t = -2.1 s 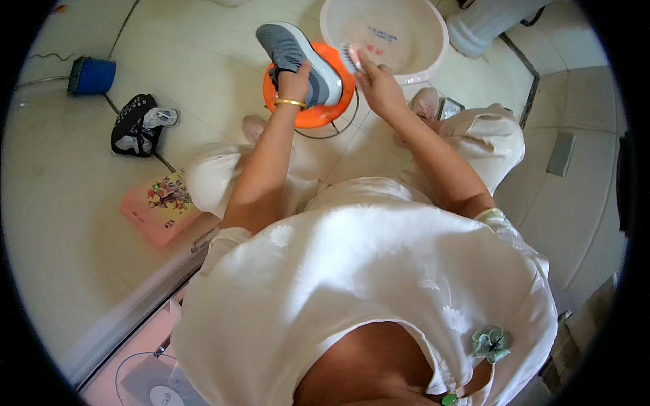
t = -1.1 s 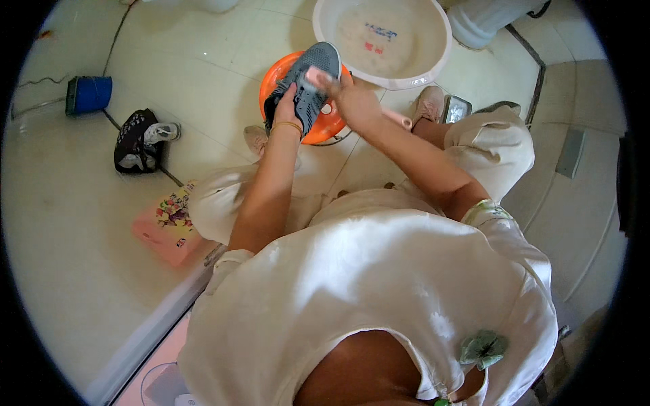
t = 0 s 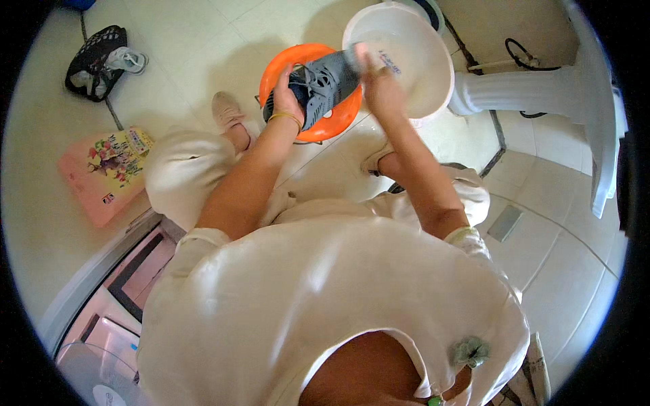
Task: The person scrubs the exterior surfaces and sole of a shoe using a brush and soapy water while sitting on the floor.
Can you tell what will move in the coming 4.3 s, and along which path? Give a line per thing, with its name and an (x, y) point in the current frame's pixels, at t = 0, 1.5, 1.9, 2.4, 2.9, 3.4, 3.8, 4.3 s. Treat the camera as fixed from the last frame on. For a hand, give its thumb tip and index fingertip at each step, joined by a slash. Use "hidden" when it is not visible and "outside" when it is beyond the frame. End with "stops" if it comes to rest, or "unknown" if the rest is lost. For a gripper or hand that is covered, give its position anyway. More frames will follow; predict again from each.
gray sneaker with white sole: (316, 85) (307, 76) (309, 78) (313, 75) (332, 103) (322, 112) stops
pink scrub brush: (380, 81) (361, 92) (375, 81) (325, 112) (397, 94) (369, 111) (357, 110) (368, 114)
left hand: (292, 62)/(309, 61) (326, 88)/(319, 79) (328, 91)/(322, 79) (320, 92)/(321, 78) (320, 114)/(318, 111) (312, 94)/(304, 96) (315, 97)/(310, 98) (315, 95)/(312, 98)
right hand: (365, 79)/(361, 57) (348, 91)/(342, 65) (359, 79)/(348, 51) (319, 100)/(294, 77) (382, 92)/(375, 66) (351, 111)/(336, 88) (338, 100)/(319, 79) (348, 104)/(323, 82)

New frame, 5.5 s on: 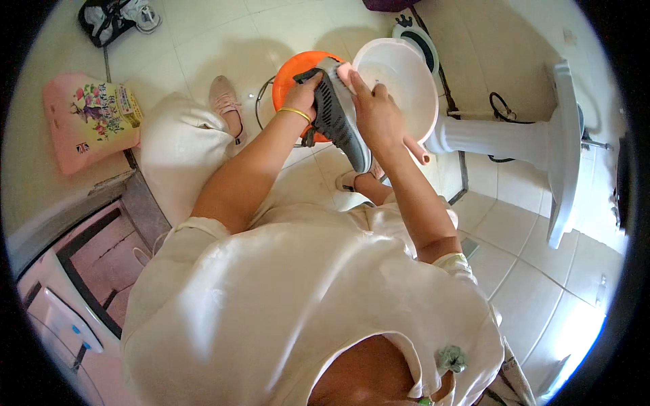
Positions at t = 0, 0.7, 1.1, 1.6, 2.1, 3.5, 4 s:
gray sneaker with white sole: (335, 112) (364, 109) (321, 77) (319, 83) (314, 88) (321, 90) (316, 87)
pink scrub brush: (378, 110) (428, 151) (375, 131) (341, 111) (338, 123) (365, 117) (349, 129)
left hand: (316, 71)/(322, 70) (357, 71)/(362, 74) (296, 37)/(304, 40) (319, 49)/(333, 67) (301, 66)/(319, 68) stops
right hand: (358, 90)/(352, 67) (412, 138)/(412, 113) (371, 128)/(380, 107) (338, 104)/(344, 84) (342, 114)/(341, 95) (352, 116)/(359, 92) (344, 121)/(349, 98)

